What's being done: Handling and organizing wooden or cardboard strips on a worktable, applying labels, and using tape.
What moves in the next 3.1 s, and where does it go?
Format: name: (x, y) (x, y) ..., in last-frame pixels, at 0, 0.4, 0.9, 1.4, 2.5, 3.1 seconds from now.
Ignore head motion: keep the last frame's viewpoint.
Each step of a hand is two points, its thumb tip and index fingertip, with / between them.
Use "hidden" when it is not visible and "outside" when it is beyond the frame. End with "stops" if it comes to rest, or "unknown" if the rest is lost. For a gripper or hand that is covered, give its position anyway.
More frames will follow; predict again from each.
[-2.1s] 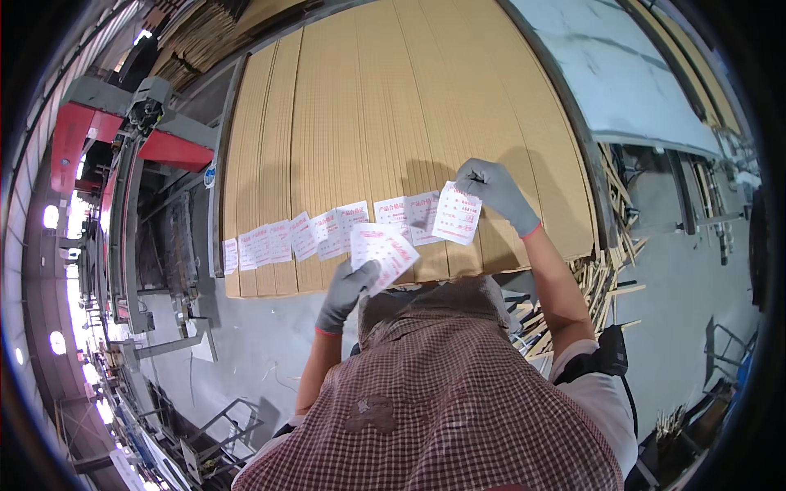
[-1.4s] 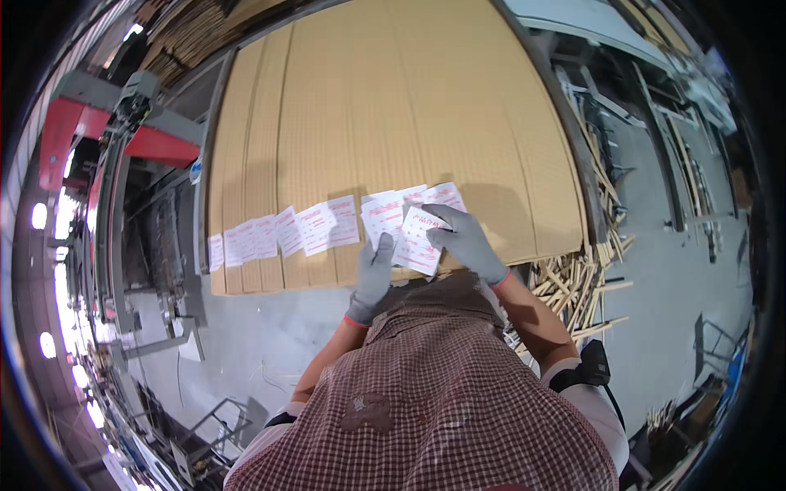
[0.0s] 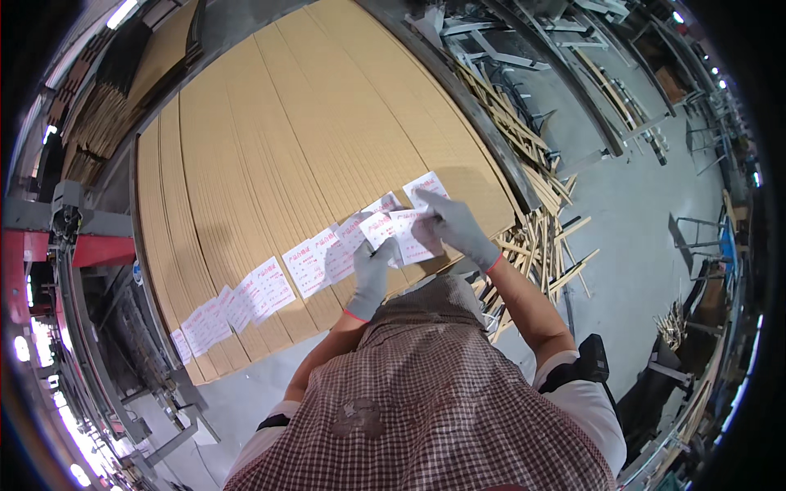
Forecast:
metal stand with dark gray top: hidden hidden hidden hidden (454, 476) (336, 454)
white label with red print: (415, 236) (454, 185) (454, 185) (454, 185) hidden hidden
white label with red print: (379, 231) (412, 236) (476, 159) (473, 165) stops
left hand: (389, 241)/(390, 235) (413, 243)/(413, 233) (393, 273)/(394, 286) (210, 372)/(217, 369) (292, 432)/(300, 423) (254, 398)/(255, 384)
right hand: (429, 219)/(425, 191) (433, 226)/(427, 204) (494, 145)/(492, 134) (491, 121)/(469, 115) (433, 475)/(439, 465) (345, 479)/(344, 468)

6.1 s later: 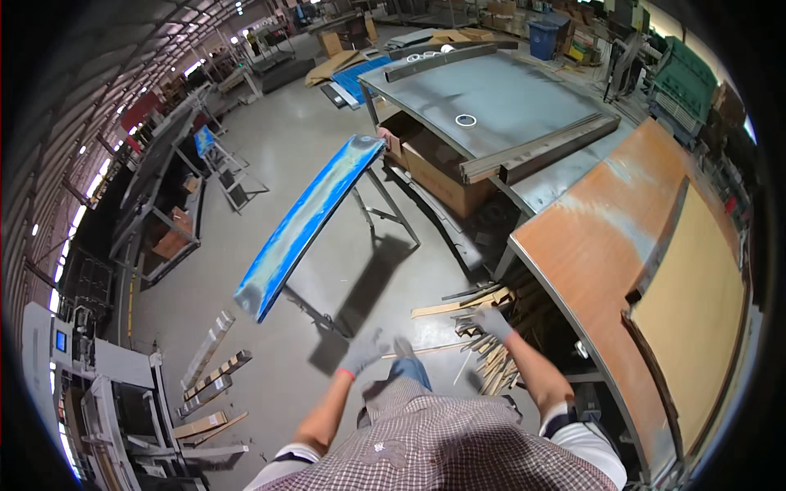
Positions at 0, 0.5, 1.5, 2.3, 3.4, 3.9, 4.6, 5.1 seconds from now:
white tape roll with blue core: hidden (415, 33) (429, 38) (404, 30) (393, 35) (358, 71) (270, 457) hidden
white tape roll with blue core: hidden hidden (443, 54) (423, 53) (411, 80) (383, 138) (316, 468) hidden
left hand: (391, 343)/(382, 326) (376, 178)/(378, 156) (380, 86)/(379, 82) (389, 74)/(391, 75) (415, 64)/(418, 63) (374, 129)/(379, 138) (323, 467)/(317, 458) unknown
right hand: (476, 323)/(478, 318) (395, 180)/(395, 181) (446, 58)/(447, 53) (424, 49)/(430, 51) (399, 80)/(405, 83) (374, 138)/(378, 136) (316, 443)/(313, 446) unknown

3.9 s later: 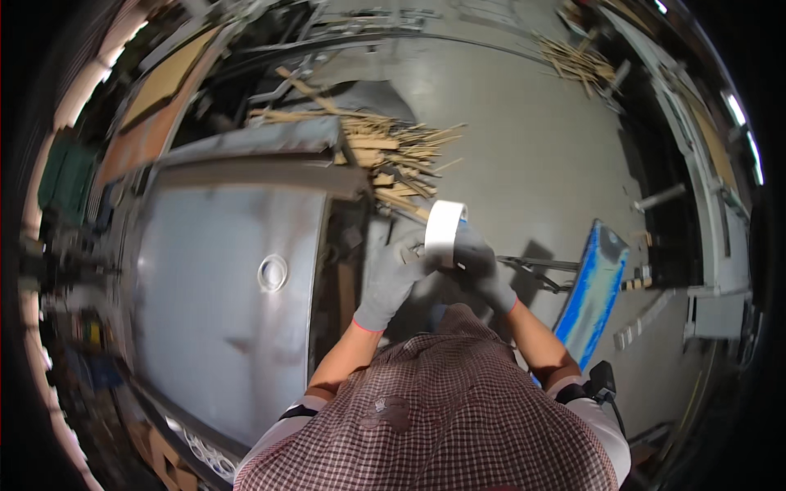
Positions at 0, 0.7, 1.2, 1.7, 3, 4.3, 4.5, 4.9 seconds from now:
white tape roll with blue core: (451, 233) outside outside outside outside outside outside outside
white tape roll with blue core: (437, 231) (573, 38) outside outside outside outside outside outside
left hand: (437, 260)/(440, 242) (569, 31)/(572, 38) (580, 1)/(582, 3) outside outside outside outside outside
right hand: (438, 266)/(437, 250) (574, 55)/(575, 51) (576, 5)/(575, 1) outside outside outside outside outside

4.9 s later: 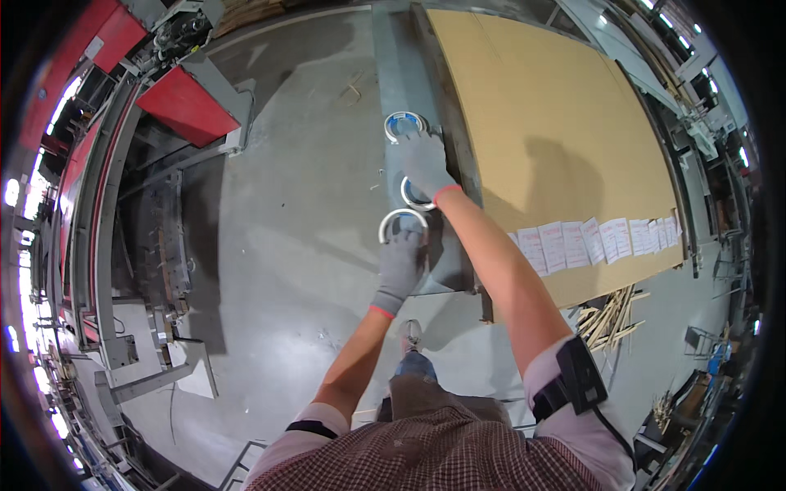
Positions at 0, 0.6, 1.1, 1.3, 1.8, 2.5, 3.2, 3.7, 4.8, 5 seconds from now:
long bundle of tan strips: (479, 153) (479, 153) (479, 153) (479, 153) (485, 176) (493, 277) (495, 287) (501, 293) (490, 270) (499, 290)
white tape roll with blue core: (403, 230) (428, 231) stops
white tape roll with blue core: (405, 128) (525, 304) (565, 414) (570, 379) (574, 293) (538, 348) (491, 361) (461, 368) hidden hidden
white label with red print: (511, 261) (511, 261) (511, 261) (511, 261) (498, 254) (493, 363) (498, 356) (501, 354) (492, 350) (502, 362)
left hand: (426, 250)/(420, 238) (465, 303)/(458, 284) (528, 408)/(527, 397) (489, 327)/(479, 326) (497, 282)/(496, 271) (490, 394)/(481, 384) (461, 367)/(462, 344) (464, 370)/(474, 360) (471, 312)/(463, 296) (495, 352)/(484, 331)
right hand: (408, 154)/(410, 150) (510, 310)/(511, 293) (545, 413)/(547, 399) (546, 404)/(545, 399) (545, 295)/(545, 288) (510, 353)/(509, 339) (526, 362)/(519, 349) (489, 375)/(527, 349) (533, 365)/(533, 366) (518, 337)/(518, 335)

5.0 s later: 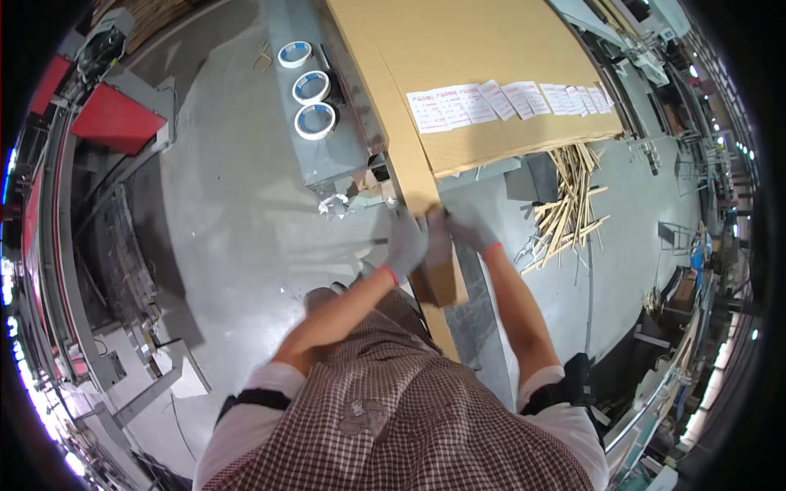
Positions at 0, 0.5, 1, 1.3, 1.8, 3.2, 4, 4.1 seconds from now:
long bundle of tan strips: (405, 166) (417, 206) (403, 216) (409, 220) (420, 213) (420, 213) (437, 274) (444, 282)
white tape roll with blue core: hidden hidden hidden (447, 225) (375, 201) hidden (458, 230) (453, 226)
white label with red print: (436, 239) (477, 364) (467, 378) (467, 372) (479, 365) hidden hidden hidden
left hand: (426, 232)/(409, 217) (423, 277)/(416, 253) (367, 239)/(367, 236) (412, 240)/(419, 232) (423, 224)/(414, 226) (385, 242)/(381, 217) (437, 243)/(441, 224) (434, 245)/(438, 225)
right hand: (447, 214)/(448, 214) (448, 286)/(424, 269) (401, 246)/(423, 220) (435, 242)/(439, 221) (448, 216)/(448, 214) (453, 213)/(449, 206) (437, 242)/(437, 226) (443, 241)/(439, 229)

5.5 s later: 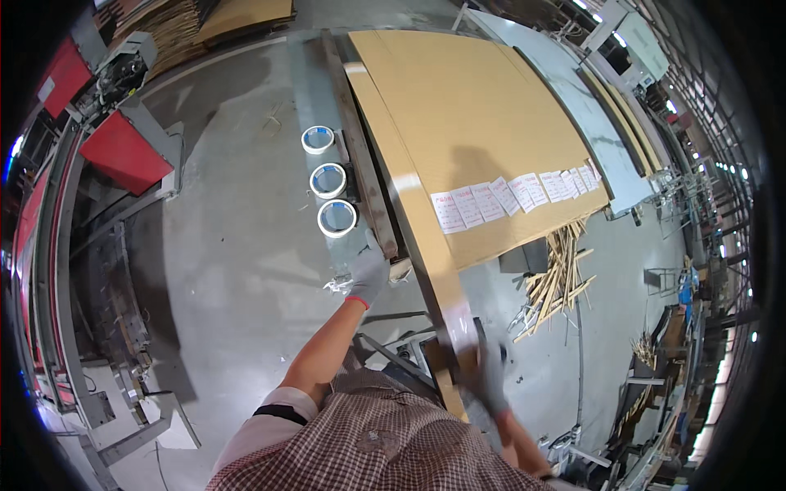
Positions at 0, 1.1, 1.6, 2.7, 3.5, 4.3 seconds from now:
long bundle of tan strips: (410, 194) (382, 131) stops
long bundle of tan strips: (415, 133) (433, 159) (450, 231) (457, 213) (449, 222) (468, 273)
white tape roll with blue core: hidden (504, 208) (501, 285) (442, 314) hidden (427, 317)
white label with red print: (459, 327) (409, 181) stops
white label with red print: hidden (457, 214) (476, 310) (485, 291) (494, 346) (508, 392)
left hand: (385, 256)/(366, 229) (451, 249)/(448, 246) (470, 343)/(466, 336) (448, 321)/(451, 311) (470, 332)/(466, 309) (434, 324)/(442, 317)
right hand: (462, 361)/(471, 352) (493, 233)/(489, 222) (486, 305)/(480, 288) (465, 315)/(488, 289) (487, 320)/(482, 317) (459, 321)/(478, 301)

